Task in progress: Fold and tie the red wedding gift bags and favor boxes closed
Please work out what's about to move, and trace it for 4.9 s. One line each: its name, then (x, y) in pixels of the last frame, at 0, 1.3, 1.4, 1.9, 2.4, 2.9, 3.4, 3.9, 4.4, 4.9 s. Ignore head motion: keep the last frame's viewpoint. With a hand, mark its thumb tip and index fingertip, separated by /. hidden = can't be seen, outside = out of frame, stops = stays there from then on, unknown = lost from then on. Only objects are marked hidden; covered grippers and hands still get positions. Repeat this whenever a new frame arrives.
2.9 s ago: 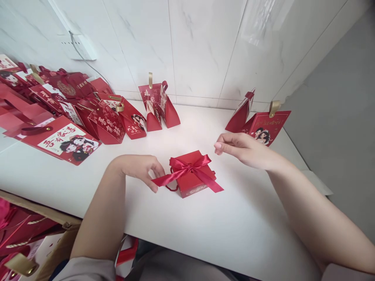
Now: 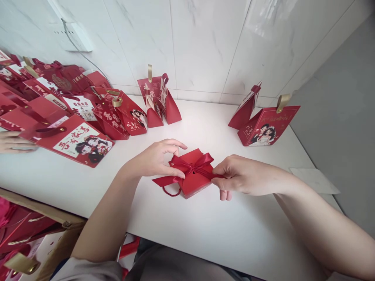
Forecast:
red square favor box with ribbon bow: (192, 173) (193, 169) (193, 169) (194, 170) (195, 174) (196, 175) (196, 174) (196, 172) (196, 161) (191, 133)
left hand: (186, 177)/(172, 166) (189, 177)/(181, 164) (189, 178)/(181, 164) (191, 180)/(180, 167) (187, 185)/(183, 167) (191, 179)/(180, 169) (191, 178)/(179, 168) (191, 173)/(181, 165) (191, 188)/(183, 131) (185, 151)/(172, 116)
right hand: (216, 186)/(229, 193) (219, 175)/(237, 176) (221, 175)/(238, 178) (237, 179)/(243, 182) (218, 153)/(209, 153) (214, 160)/(215, 161) (213, 166)/(222, 173) (215, 165)/(222, 172) (227, 187)/(207, 150) (214, 148)/(213, 148)

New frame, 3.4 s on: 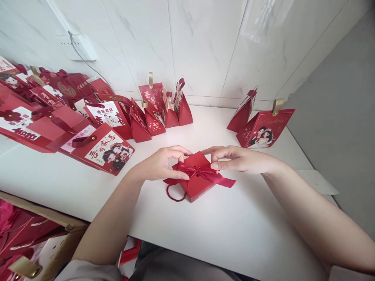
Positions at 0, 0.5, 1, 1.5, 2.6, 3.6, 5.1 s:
red square favor box with ribbon bow: (196, 176) (196, 174) (196, 164) (190, 137) (197, 149) (195, 145) (191, 151)
left hand: (191, 179)/(179, 170) (191, 175)/(181, 167) (192, 190)/(183, 134) (185, 154)/(173, 120) (189, 169)/(185, 125) (175, 152)/(173, 162) (188, 150)/(183, 148)
right hand: (212, 167)/(221, 174) (213, 167)/(221, 174) (227, 188)/(207, 153) (213, 150)/(213, 150) (207, 166)/(207, 128) (202, 163)/(205, 132) (201, 167)/(202, 134)

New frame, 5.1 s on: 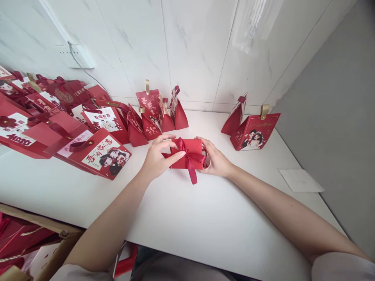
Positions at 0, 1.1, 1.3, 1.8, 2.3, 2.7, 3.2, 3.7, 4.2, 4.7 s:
red square favor box with ribbon bow: (187, 154) (187, 153) (188, 153) (188, 153) (187, 154) (188, 152) (181, 143) (190, 155) (186, 147) (187, 146)
left hand: (184, 153)/(178, 152) (183, 152)/(188, 142) (183, 152)/(187, 138) (184, 153)/(187, 143) (175, 165)/(174, 132) (181, 167)/(179, 137) (179, 158)/(162, 131) (183, 160)/(183, 146) (171, 143)/(176, 142) (174, 145)/(176, 137)
right hand: (196, 169)/(197, 137) (196, 170)/(197, 137) (196, 170)/(197, 137) (196, 169)/(198, 137) (196, 170)/(197, 138) (198, 163)/(199, 136) (203, 152)/(208, 131) (201, 161)/(194, 138) (200, 158)/(193, 138) (200, 155)/(193, 140)

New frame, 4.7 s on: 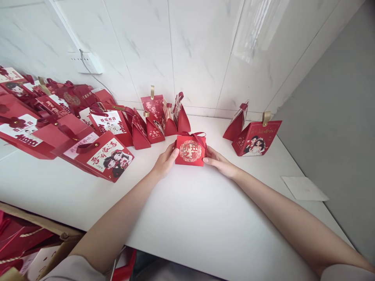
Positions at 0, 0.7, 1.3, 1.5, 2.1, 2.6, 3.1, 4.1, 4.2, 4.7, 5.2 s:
red square favor box with ribbon bow: (190, 150) (191, 150) (190, 150) (190, 150) (190, 149) (185, 151) (186, 149) (184, 149) (184, 149) (185, 146) (184, 146)
left hand: (177, 149)/(179, 141) (177, 148)/(180, 145) (178, 148)/(180, 145) (178, 148)/(180, 145) (180, 149)/(178, 142) (186, 156)/(179, 140) (175, 146)/(180, 141) (176, 147)/(177, 143) (184, 154)/(176, 139) (178, 146)/(179, 143) (171, 143)/(179, 148)
right hand: (204, 159)/(197, 144) (204, 159)/(197, 145) (204, 159)/(197, 144) (204, 159)/(197, 145) (203, 158)/(200, 142) (195, 163)/(192, 147) (202, 154)/(197, 141) (195, 166)/(202, 141) (196, 167)/(202, 141) (198, 166)/(197, 145) (199, 165)/(199, 144)

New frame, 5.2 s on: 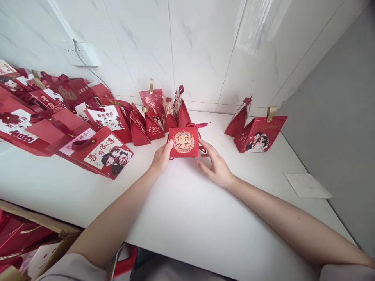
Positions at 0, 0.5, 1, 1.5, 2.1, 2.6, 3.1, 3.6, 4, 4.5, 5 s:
red square favor box with ribbon bow: (184, 142) (181, 137) (180, 137) (181, 137) (179, 136) (179, 135) (179, 136) (179, 136) (190, 145) (194, 149) (194, 150)
left hand: (171, 139)/(179, 145) (165, 137)/(179, 139) (169, 138)/(185, 141) (165, 136)/(180, 140) (164, 136)/(179, 139) (164, 137)/(179, 139) (164, 137)/(178, 139) (165, 138)/(176, 138) (181, 149)/(173, 132) (183, 150)/(183, 138) (184, 149)/(184, 139)
right hand: (200, 162)/(200, 140) (201, 164)/(198, 145) (200, 167)/(199, 148) (201, 165)/(200, 144) (200, 166)/(194, 150) (200, 166)/(194, 150) (200, 166)/(194, 151) (200, 164)/(194, 150) (208, 150)/(209, 139) (207, 151)/(204, 138) (207, 150)/(204, 139)

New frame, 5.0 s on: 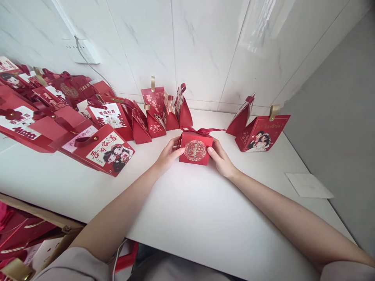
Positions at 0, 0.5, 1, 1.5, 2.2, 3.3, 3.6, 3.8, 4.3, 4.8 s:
red square favor box with ribbon bow: (195, 148) (196, 149) (196, 149) (196, 149) (196, 149) (193, 143) (178, 133) (174, 133) stops
left hand: (186, 148)/(185, 138) (186, 148)/(186, 138) (185, 148)/(185, 138) (185, 148)/(185, 138) (185, 148)/(185, 138) (180, 142)/(184, 139) (163, 135)/(178, 136) stops

